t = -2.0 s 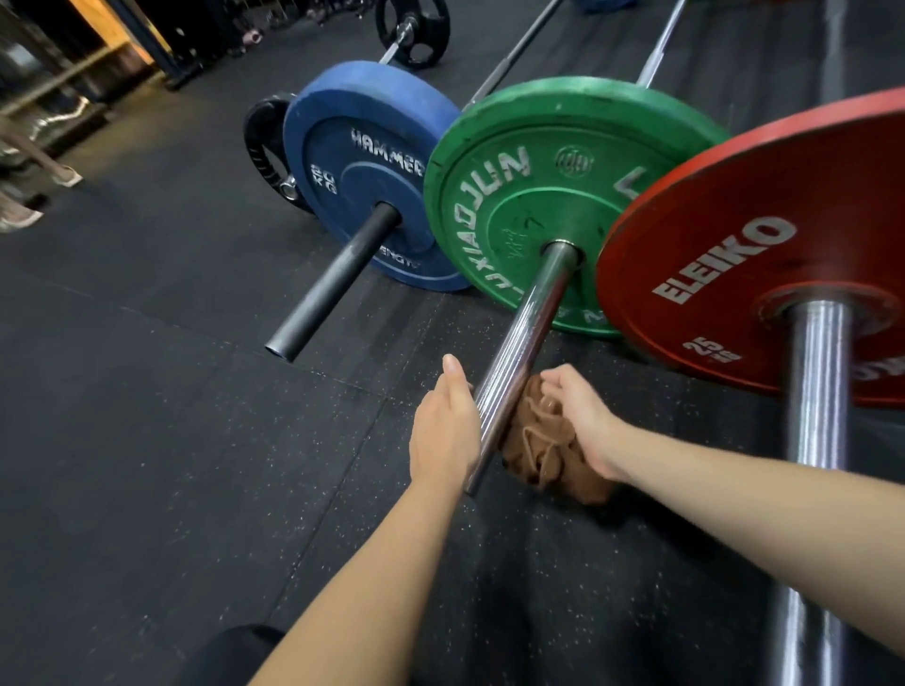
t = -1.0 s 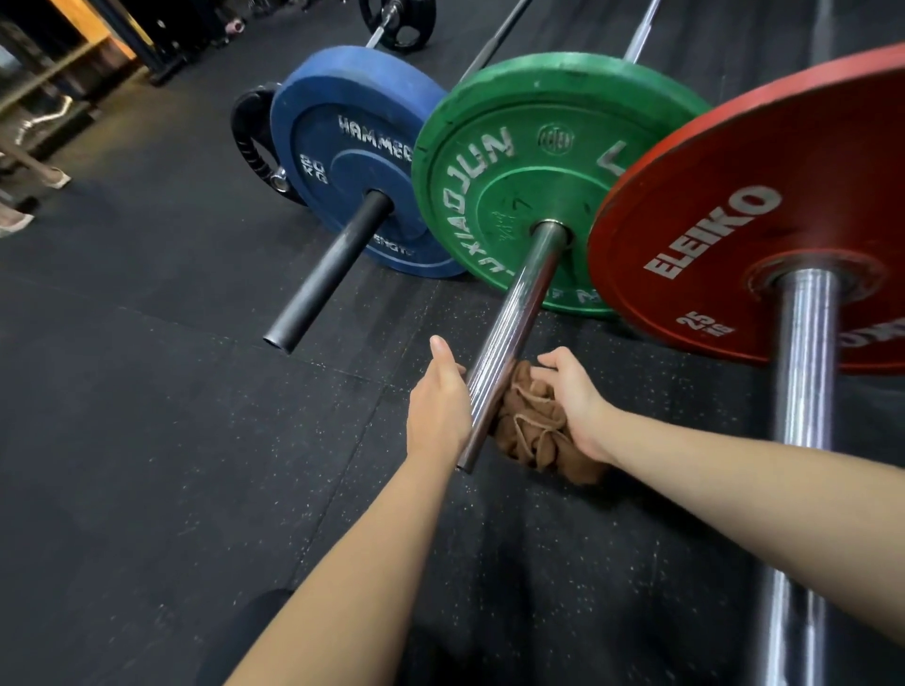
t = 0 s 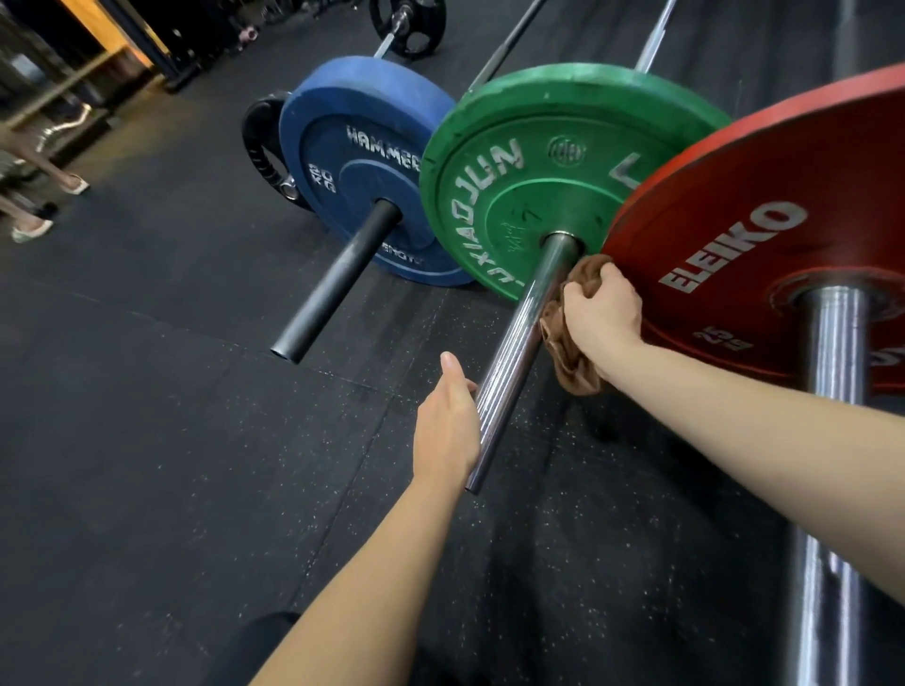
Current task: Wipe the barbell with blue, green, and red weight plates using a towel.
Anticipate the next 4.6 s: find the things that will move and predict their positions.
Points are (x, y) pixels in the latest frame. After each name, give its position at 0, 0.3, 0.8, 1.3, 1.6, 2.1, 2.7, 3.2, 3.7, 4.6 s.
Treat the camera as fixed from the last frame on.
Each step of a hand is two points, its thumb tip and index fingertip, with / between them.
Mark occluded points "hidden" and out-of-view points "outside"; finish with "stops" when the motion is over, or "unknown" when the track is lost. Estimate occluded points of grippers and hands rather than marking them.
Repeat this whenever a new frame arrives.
brown towel: (563, 332) (558, 326) (550, 360) (535, 378) (548, 346) (521, 403) (520, 413) (520, 405) (523, 392) (487, 549)
left hand: (442, 355)/(484, 388) (440, 354)/(480, 390) (446, 352)/(482, 388) (446, 348)/(459, 390) (446, 348)/(464, 393) (442, 350)/(457, 391) (450, 392)/(454, 409) (441, 399)/(448, 407) (439, 355)/(469, 398) (421, 358)/(442, 398)
right hand: (577, 282)/(590, 274) (575, 292)/(573, 294) (561, 315)/(547, 318) (556, 333)/(548, 339) (563, 304)/(552, 283) (539, 351)/(528, 338) (530, 369)/(523, 376) (528, 379)/(530, 385) (530, 365)/(537, 371) (490, 505)/(500, 513)

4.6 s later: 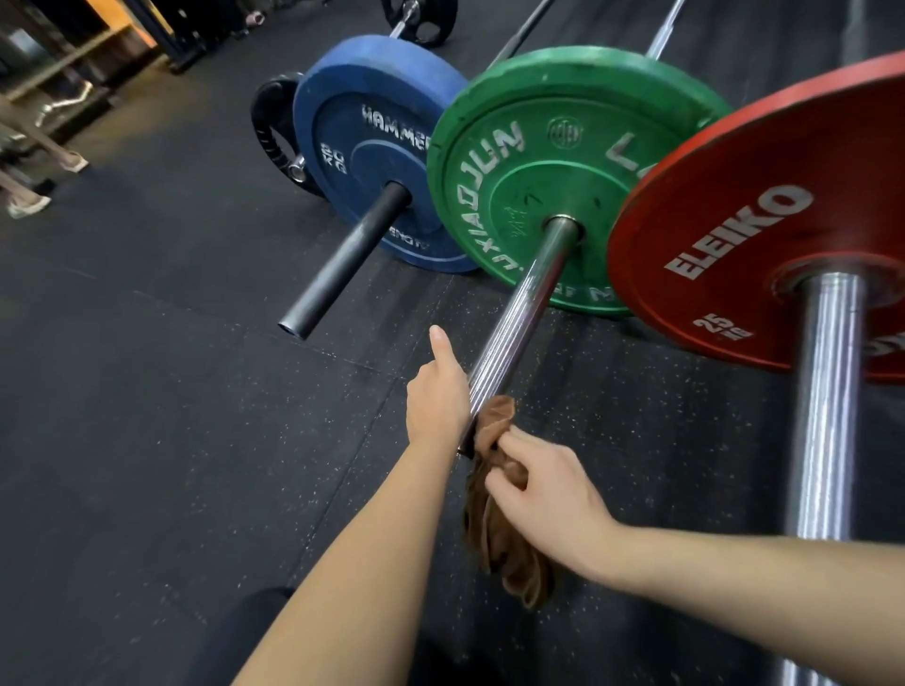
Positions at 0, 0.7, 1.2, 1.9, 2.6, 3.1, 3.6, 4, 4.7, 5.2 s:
brown towel: (493, 512) (546, 361) (501, 292) (505, 269) (531, 265) (550, 237) (546, 255) (516, 300) (490, 353) (478, 378)
left hand: (434, 329)/(449, 374) (434, 324)/(467, 380) (523, 320)/(477, 271) (493, 271)/(495, 248) (524, 273)/(534, 256) (533, 248)/(551, 228) (528, 267)/(549, 243) (500, 316)/(520, 290) (478, 370)/(503, 342) (465, 397)/(494, 365)
right hand: (498, 471)/(507, 479) (555, 296)/(570, 316) (523, 247)/(502, 252) (517, 299)/(569, 254) (528, 298)/(578, 250) stops

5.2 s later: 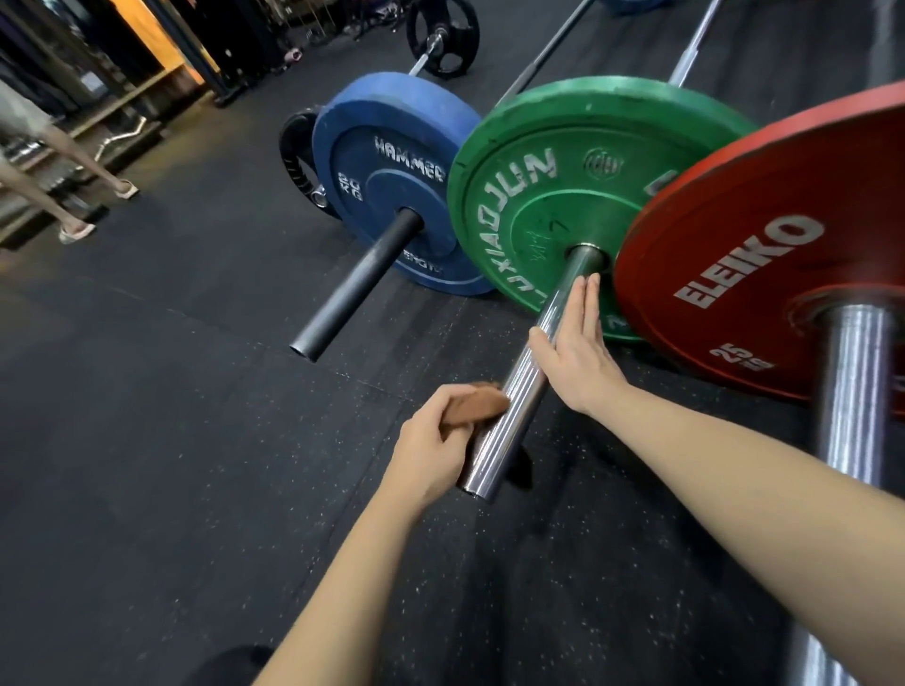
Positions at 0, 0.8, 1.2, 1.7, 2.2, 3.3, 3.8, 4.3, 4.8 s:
brown towel: (475, 407) (467, 424) (490, 391) (471, 432) (269, 404) (375, 218) (379, 220) (384, 219) (369, 242)
left hand: (462, 426)/(490, 394) (455, 445)/(488, 416) (476, 405)/(498, 380) (450, 449)/(476, 425) (257, 404)/(235, 376) (318, 301)/(335, 311) (312, 291)/(337, 309) (311, 304)/(335, 328) (288, 308)/(307, 317)
right hand: (530, 333)/(578, 283) (534, 331)/(579, 279) (536, 328)/(581, 278) (519, 329)/(587, 282) (298, 339)/(367, 339) (363, 226)/(381, 218) (370, 221)/(383, 219) (375, 215)/(384, 209) (366, 249)/(366, 236)

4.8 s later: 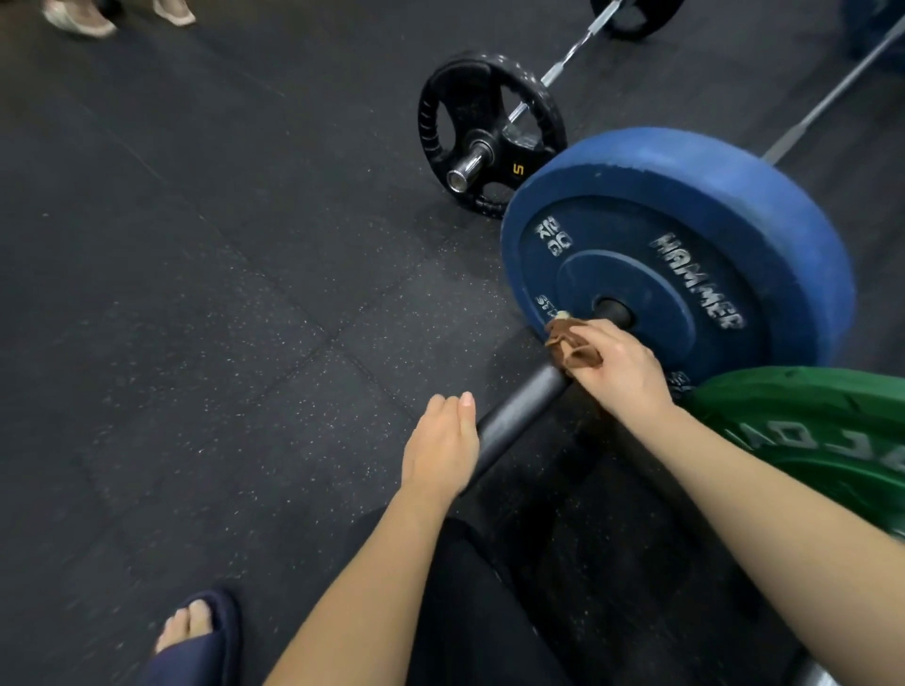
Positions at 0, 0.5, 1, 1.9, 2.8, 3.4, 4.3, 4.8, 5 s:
brown towel: (570, 345) (546, 365) (559, 348) (487, 445) (455, 484) (597, 389) (586, 396) (579, 395) (526, 459)
left hand: (442, 405)/(456, 417) (473, 471)/(456, 437) (465, 463)/(450, 429) (470, 493)/(438, 439) (446, 500)/(452, 469) (460, 491)/(457, 438) stops
right hand: (565, 356)/(564, 331) (538, 374)/(541, 351) (550, 363)/(559, 343) (483, 466)/(478, 432) (450, 499)/(437, 463) (625, 375)/(600, 361) (609, 364)/(582, 359) (603, 369)/(575, 360) (552, 413)/(520, 412)

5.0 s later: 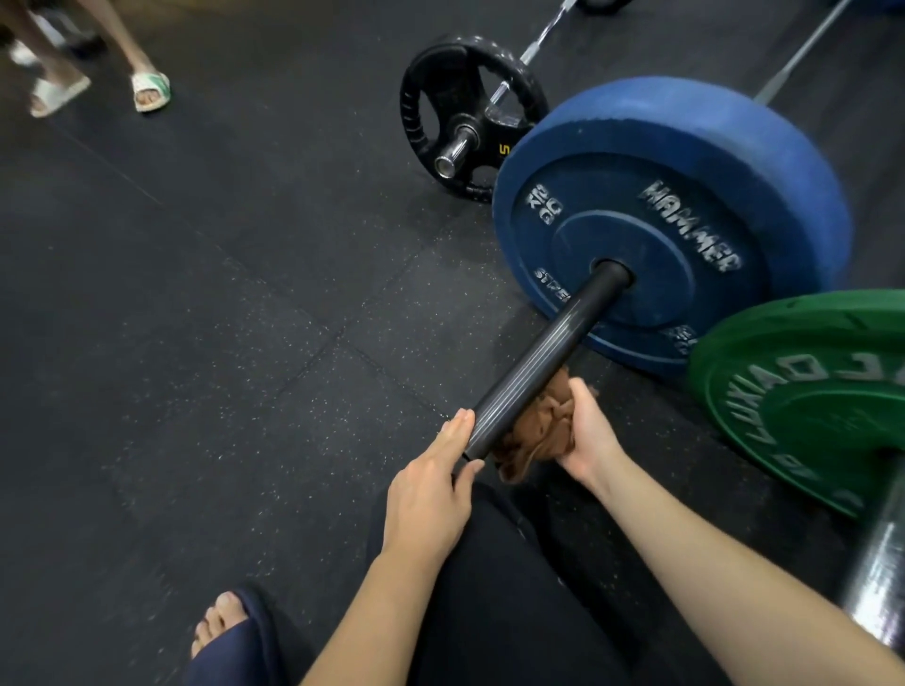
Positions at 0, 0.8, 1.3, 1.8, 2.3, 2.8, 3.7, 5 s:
brown towel: (539, 427) (529, 427) (521, 465) (514, 479) (610, 313) (603, 328) (537, 405) (541, 290)
left hand: (472, 459)/(469, 405) (468, 455)/(463, 401) (477, 458)/(470, 405) (471, 456)/(464, 405) (472, 456)/(464, 403) (473, 454)/(468, 401) (471, 457)/(467, 405) (484, 451)/(460, 422)
right hand: (559, 379)/(528, 382) (556, 380)/(519, 387) (529, 410)/(497, 428) (512, 421)/(486, 446) (627, 280)/(612, 293) (616, 294)/(611, 299) (545, 379)/(539, 386) (539, 293)/(543, 270)

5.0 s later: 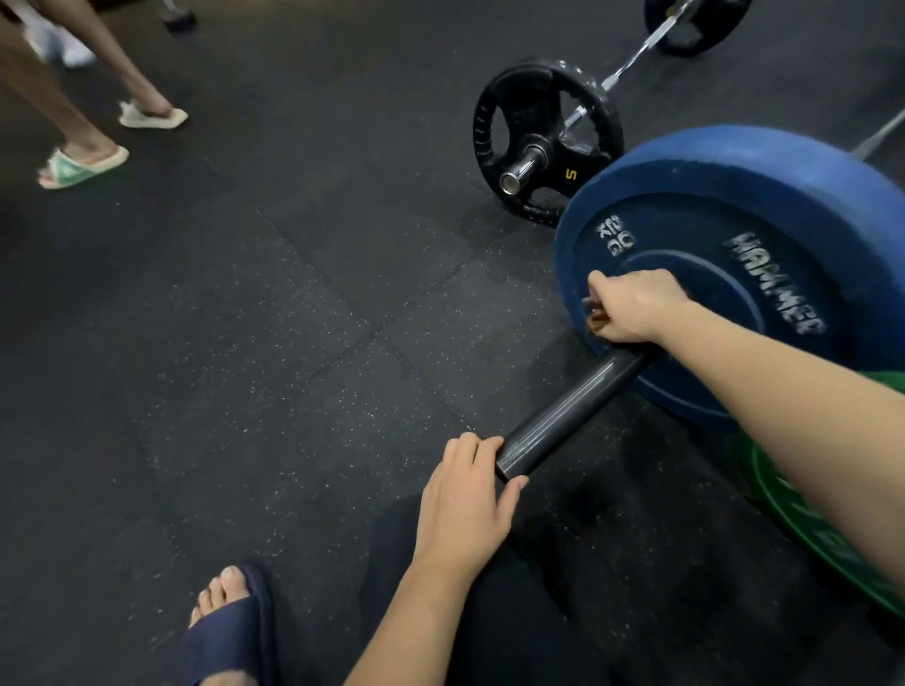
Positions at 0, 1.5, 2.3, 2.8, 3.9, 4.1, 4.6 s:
brown towel: (598, 320) (515, 437) (409, 338) hidden hidden hidden hidden
left hand: (523, 474)/(500, 439) (524, 476)/(463, 448) (384, 311)/(410, 313) unknown
right hand: (596, 323)/(603, 300) (455, 437)/(471, 448) (387, 284)/(390, 314) unknown

